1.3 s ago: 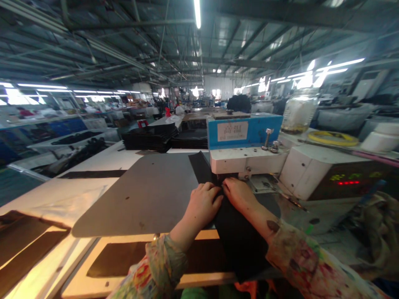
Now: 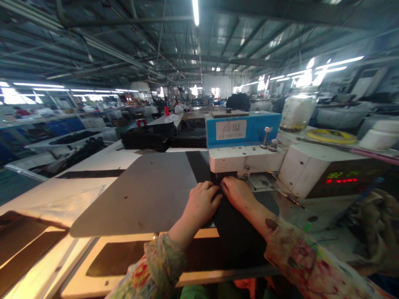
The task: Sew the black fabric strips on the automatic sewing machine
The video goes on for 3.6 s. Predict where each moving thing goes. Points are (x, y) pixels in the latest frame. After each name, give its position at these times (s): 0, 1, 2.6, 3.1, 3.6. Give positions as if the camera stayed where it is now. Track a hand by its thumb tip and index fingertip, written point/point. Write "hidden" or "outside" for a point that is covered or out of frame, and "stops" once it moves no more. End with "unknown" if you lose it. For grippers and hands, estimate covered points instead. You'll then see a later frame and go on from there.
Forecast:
black fabric strip: (226, 209) (203, 170) (211, 223) (218, 258) outside
left hand: (222, 195)/(221, 191) (218, 193)/(220, 188) outside/(231, 296) (198, 254)/(213, 257) (222, 273)/(222, 265)
right hand: (224, 183)/(224, 187) (223, 183)/(223, 186) (235, 242)/(225, 258) unknown

